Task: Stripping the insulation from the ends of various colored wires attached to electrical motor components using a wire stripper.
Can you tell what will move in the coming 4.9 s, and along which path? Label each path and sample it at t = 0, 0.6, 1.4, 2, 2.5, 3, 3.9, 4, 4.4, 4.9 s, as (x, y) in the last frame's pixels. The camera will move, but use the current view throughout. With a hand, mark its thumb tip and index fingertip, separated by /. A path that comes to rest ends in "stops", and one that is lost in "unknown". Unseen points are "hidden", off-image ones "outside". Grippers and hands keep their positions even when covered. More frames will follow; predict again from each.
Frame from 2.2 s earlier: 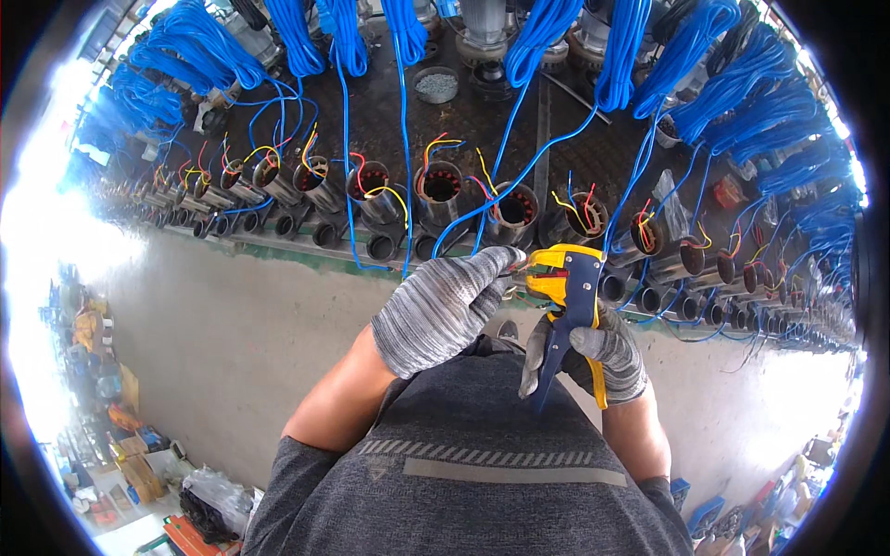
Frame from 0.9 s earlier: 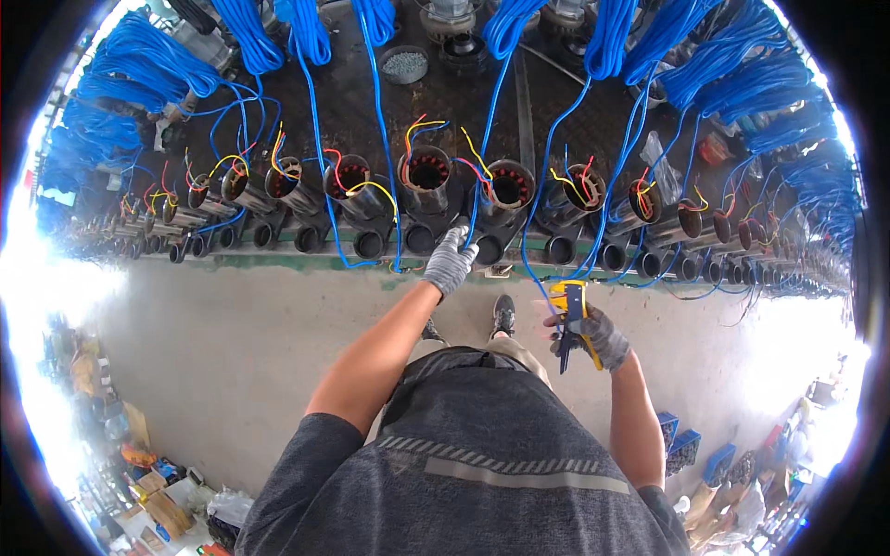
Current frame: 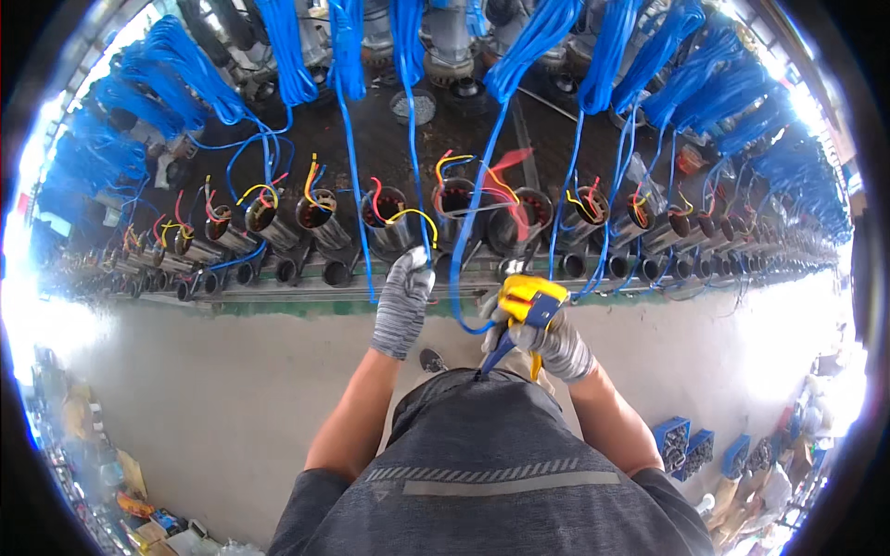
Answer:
yellow and navy wire stripper: (530, 313) (499, 312) (563, 253) (551, 283) (551, 277) (556, 283) (592, 232) (576, 249) (550, 273) (567, 240)
blue power cable: (474, 202) (503, 184) (518, 176) (515, 175) (511, 175) (510, 178) (509, 185) stops
left hand: (429, 263)/(432, 247) (437, 226)/(457, 206) (487, 271)/(483, 262) (464, 273)/(469, 269) (470, 283)/(472, 278) (465, 280)/(465, 277) (459, 285)/(462, 295) (448, 282)/(450, 293) (501, 288)/(502, 272) (496, 301)/(499, 281)
right hand: (520, 332)/(499, 307) (493, 336)/(472, 301) (560, 273)/(521, 237) (591, 286)/(504, 290) (586, 274)/(509, 280) (585, 298)/(510, 276) (563, 259)/(542, 230) (565, 276)/(541, 243) (535, 324)/(503, 278) (559, 266)/(521, 246)

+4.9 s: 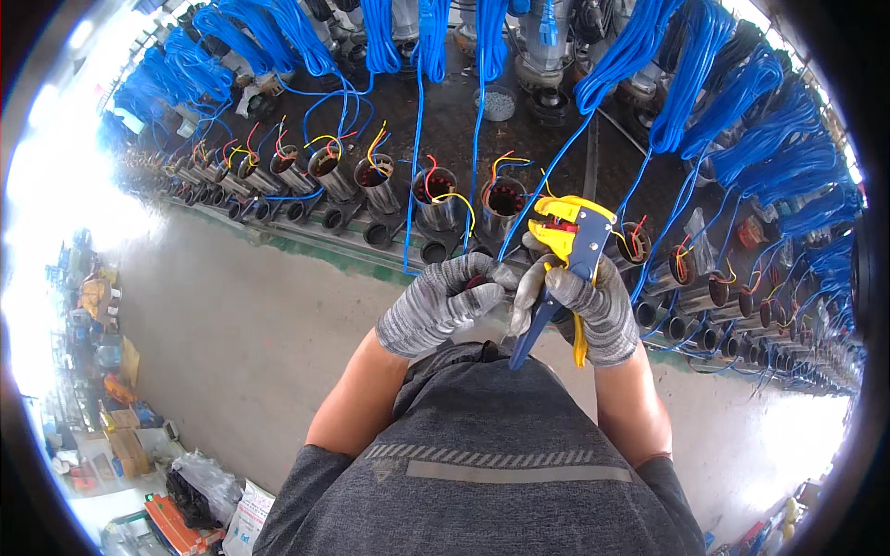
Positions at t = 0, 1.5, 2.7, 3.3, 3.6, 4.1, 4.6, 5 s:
yellow and navy wire stripper: (573, 254) (567, 279) (579, 275) (603, 275) (619, 281) (582, 308) (524, 279) (426, 298)
blue power cable: (476, 157) (476, 157) (476, 157) (476, 157) (476, 157) (480, 182) (505, 154) (364, 135)
left hand: (496, 295)/(507, 279) (480, 273)/(471, 266) (501, 281)/(493, 273) (542, 341)/(540, 337) (475, 306)/(475, 304) (445, 284)/(449, 302) (406, 288)/(427, 304) (385, 218)/(379, 191)
right hand: (555, 275)/(530, 248) (584, 287)/(536, 263) (595, 279)/(546, 260) (601, 275)/(585, 256) (615, 282)/(603, 271) (574, 314)/(558, 324) (515, 297)/(486, 267) (414, 327)/(400, 298)

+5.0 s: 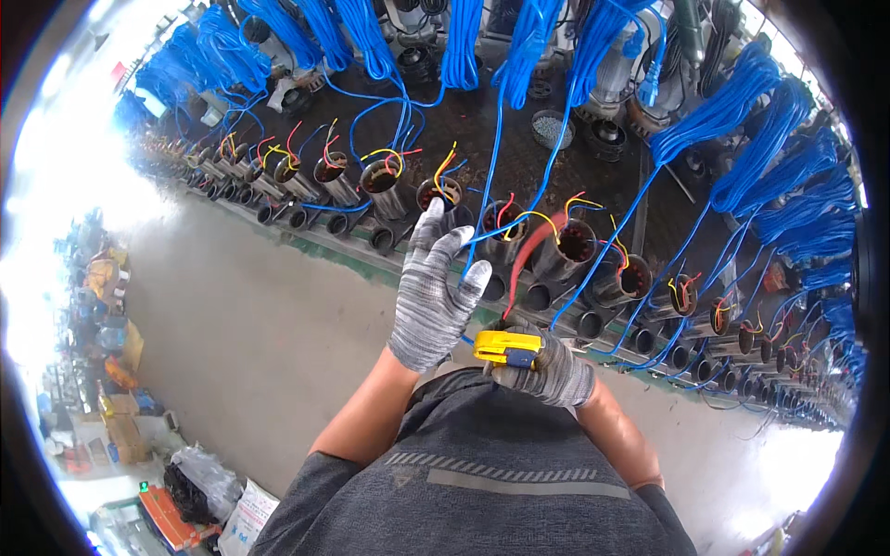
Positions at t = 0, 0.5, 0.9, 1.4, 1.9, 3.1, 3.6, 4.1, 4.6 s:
yellow and navy wire stripper: (508, 350) (450, 335) (525, 289) (521, 297) (540, 295) (538, 304) (548, 302) (565, 294) (545, 305)
blue power cable: (533, 206) (487, 184) (503, 182) (516, 187) (523, 184) (530, 188) stops
left hand: (479, 266)/(469, 233) (427, 248)/(430, 247) (441, 259)/(433, 249) (464, 280)/(451, 264) (477, 283)/(467, 270) (479, 288)/(498, 254) (478, 296)/(494, 264) (483, 280)/(491, 263) (483, 298)/(493, 271)
right hand: (493, 379)/(481, 348) (439, 358)/(441, 315) (526, 299)/(503, 276) (520, 320)/(502, 281) (555, 304)/(520, 283) (548, 327)/(517, 286) (558, 317)/(524, 285) (573, 313)/(540, 277) (543, 329)/(518, 284)

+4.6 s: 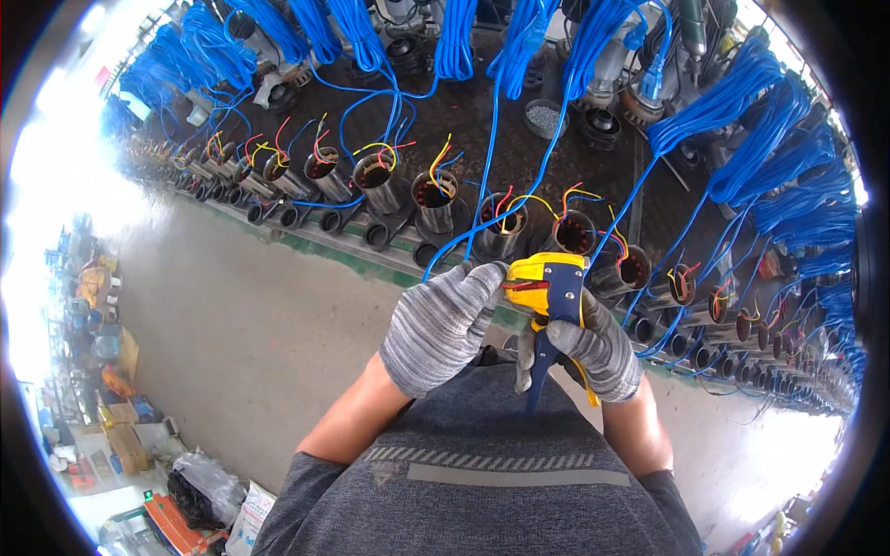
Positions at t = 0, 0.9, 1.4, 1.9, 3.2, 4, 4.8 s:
yellow and navy wire stripper: (553, 303) (563, 302) (550, 311) (551, 309) (547, 366) (513, 287) (435, 316)
blue power cable: (488, 160) (488, 160) (488, 160) (488, 160) (496, 207) (435, 170) (470, 139)
left hand: (488, 296)/(498, 269) (486, 276)/(492, 277) (486, 282)/(492, 278) (486, 284)/(491, 279) (456, 302)/(451, 292) (397, 272)/(410, 283) (412, 184)/(415, 184)
right hand: (555, 329)/(524, 281) (566, 322)/(543, 279) (553, 332)/(521, 292) (553, 327)/(524, 294) (539, 377)/(547, 350) (499, 306)/(484, 270) (442, 339)/(426, 302)

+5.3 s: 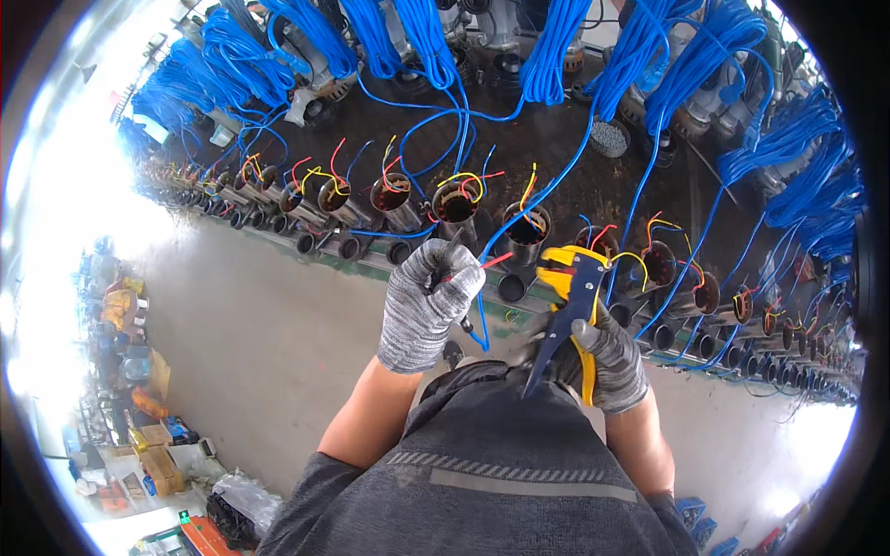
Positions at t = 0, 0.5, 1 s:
yellow and navy wire stripper: (574, 297) (512, 312) (536, 305)
blue power cable: (545, 192) (522, 193) (528, 188)
left hand: (475, 274)/(465, 265) (459, 304)/(448, 288) (457, 297)/(450, 290)
right hand: (584, 325)/(552, 298) (526, 351)/(491, 312) (544, 348)/(500, 292)

